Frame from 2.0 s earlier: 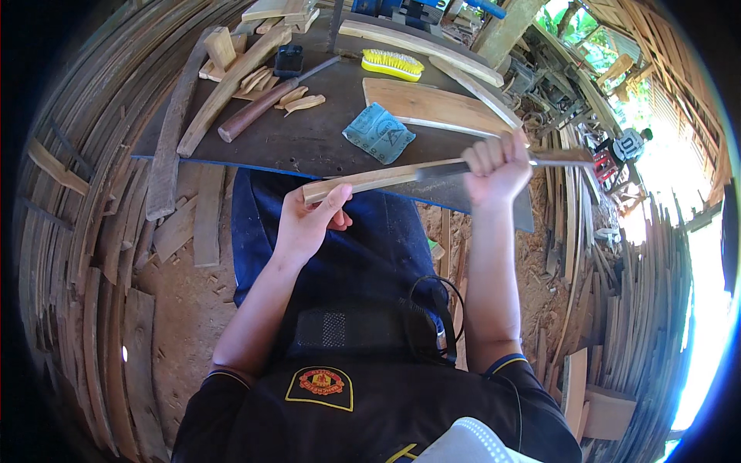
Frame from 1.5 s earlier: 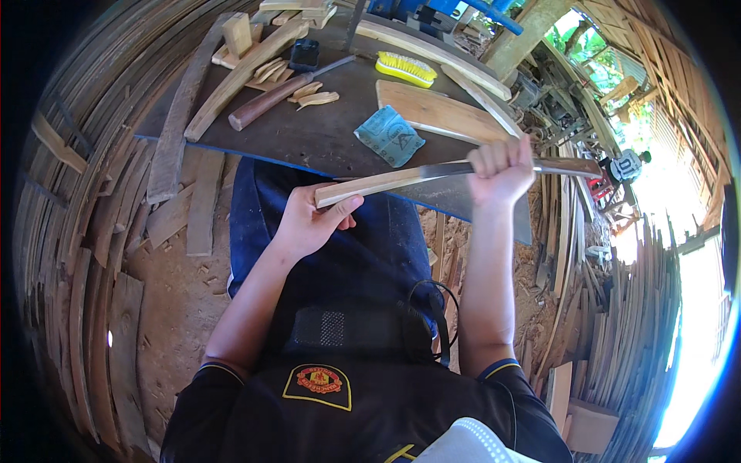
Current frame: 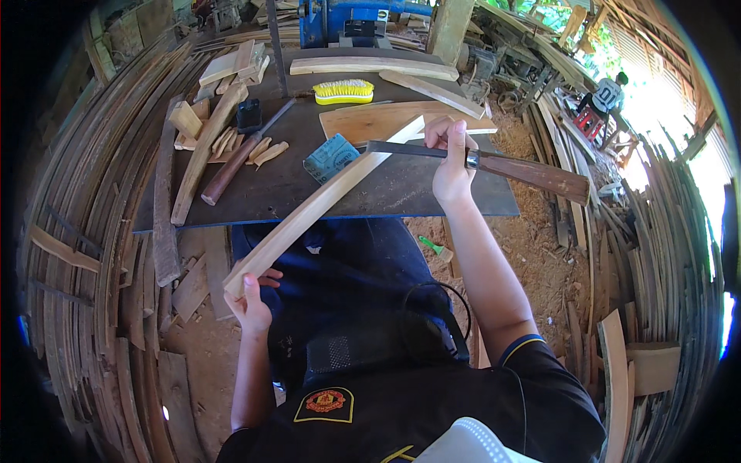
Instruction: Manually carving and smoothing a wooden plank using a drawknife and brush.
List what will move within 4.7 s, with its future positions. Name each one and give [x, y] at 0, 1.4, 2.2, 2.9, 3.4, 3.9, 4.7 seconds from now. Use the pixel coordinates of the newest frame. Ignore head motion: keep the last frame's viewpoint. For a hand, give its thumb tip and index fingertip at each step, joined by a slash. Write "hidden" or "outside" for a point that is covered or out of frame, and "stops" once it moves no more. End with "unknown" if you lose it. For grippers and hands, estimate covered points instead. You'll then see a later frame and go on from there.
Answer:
long narrow wooden plank: [330, 194] [334, 238] [379, 156] [325, 281] [335, 262] [346, 256] [389, 264]
wooden-handled carving knife: [477, 160] [396, 187] stops
left hand: [246, 273]/[263, 261] [240, 247]/[257, 253] [327, 173]/[301, 155] [251, 278]/[246, 263] [264, 262]/[267, 255] [241, 255]/[254, 254] [316, 281]/[319, 260]
right hand: [462, 122]/[435, 145] [417, 254]/[407, 226] [432, 229]/[434, 224] [400, 252]/[393, 240] [432, 241]/[423, 232] [490, 240]/[488, 234] [445, 298]/[450, 281]

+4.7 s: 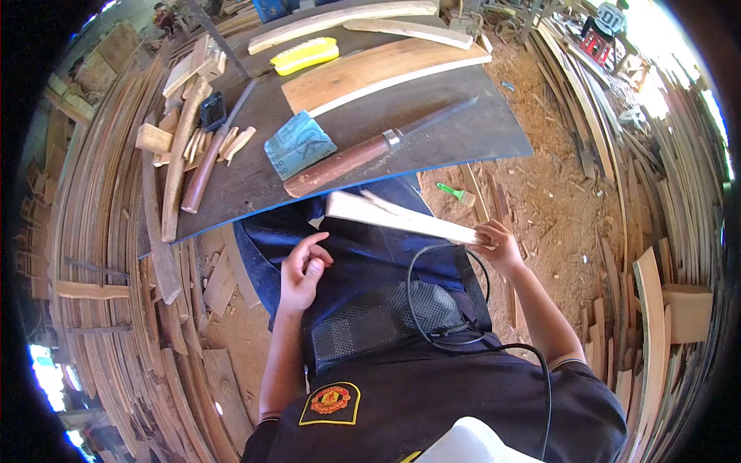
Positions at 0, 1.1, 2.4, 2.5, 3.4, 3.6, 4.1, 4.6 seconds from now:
long narrow wooden plank: [405, 221] [480, 232] [497, 288] [497, 284] [486, 204] [464, 178] [455, 180] [454, 178]
green-handled paintbrush: [456, 193] [456, 193] [456, 193] [456, 193] [456, 193] [456, 193] [456, 193] [490, 300]
left hand: [323, 259]/[325, 235] [306, 242]/[313, 238] [302, 237]/[304, 236] [299, 235]/[300, 234] [471, 219]/[488, 183] [463, 187]/[475, 167] [450, 182]/[460, 166] [449, 175]/[457, 158]
right hand: [470, 250]/[473, 231] [490, 248]/[492, 246] [513, 302]/[514, 302] [516, 298]/[516, 298] [494, 253]/[499, 211] [504, 211]/[503, 197] [459, 302]/[462, 299] [446, 330]/[451, 325]

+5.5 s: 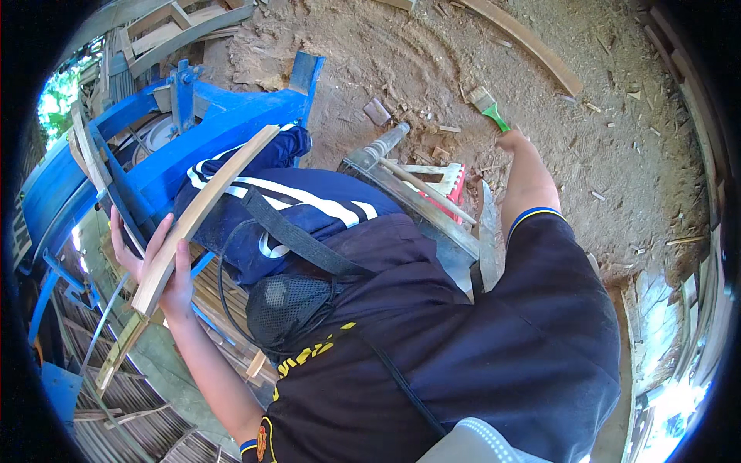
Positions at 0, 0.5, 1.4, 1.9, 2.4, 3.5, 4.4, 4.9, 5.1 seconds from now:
long narrow wooden plank: [199, 208] [203, 210] [200, 217] [199, 218] [198, 220] [172, 249] [240, 219] [261, 183] [264, 181]
green-handled paintbrush: [490, 110] [500, 111] [494, 111] [492, 111] [477, 106] [102, 61] [86, 295] [103, 315] [82, 333]
left hand: [183, 236]/[169, 213] [191, 230]/[175, 211] [201, 226]/[185, 211] [200, 225]/[185, 210] [198, 227]/[182, 211] [189, 263]/[178, 249] [242, 242]/[235, 227] [244, 241]/[245, 219] [244, 241]/[245, 220]
right hand: [497, 147]/[505, 135] [500, 145]/[506, 139] [488, 151]/[492, 143] [488, 150]/[494, 139] [478, 141]/[491, 125] [191, 8]/outside [121, 224]/[87, 225] [169, 199]/[111, 208] [161, 214]/[96, 226]

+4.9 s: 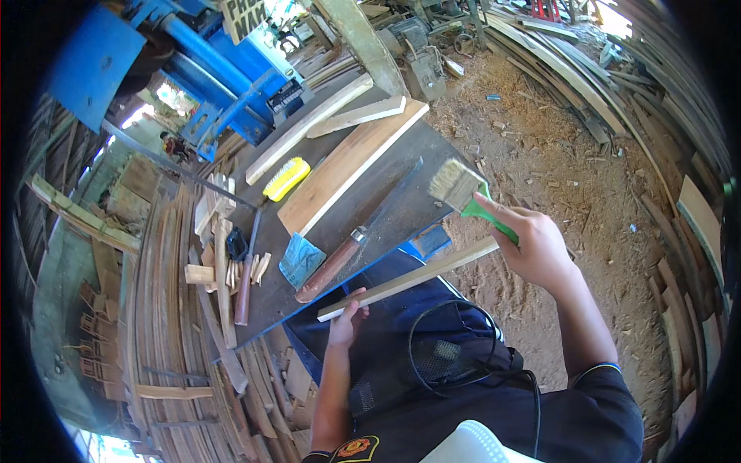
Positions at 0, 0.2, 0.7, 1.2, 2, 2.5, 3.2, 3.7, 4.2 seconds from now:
green-handled paintbrush: [472, 201] [489, 182] [474, 206] [497, 189] [501, 181] [527, 193] [474, 255] [499, 217] [495, 225]
right hand: [503, 229]/[483, 190] [505, 229]/[493, 185] [503, 240]/[485, 201] [516, 228]/[509, 184] [529, 224]/[532, 178] [535, 240]/[518, 253] [504, 278]/[494, 298] [514, 259]/[505, 277] [517, 239]/[518, 231]

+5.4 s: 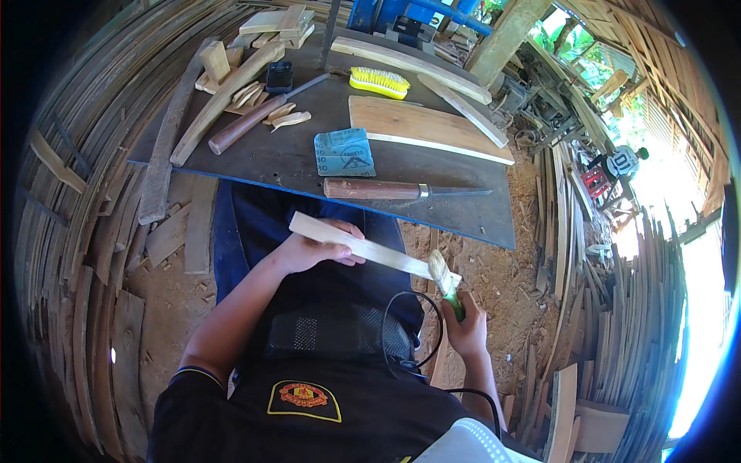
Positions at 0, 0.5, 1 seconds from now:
long narrow wooden plank: [373, 251] [376, 215] [374, 203]
green-handled paintbrush: [447, 285] [472, 253] [471, 219]
left hand: [348, 251]/[359, 237] [319, 205]/[333, 192] [303, 188]/[321, 181]
right hand: [448, 302]/[456, 300] [467, 277]/[490, 246] [467, 243]/[480, 221]

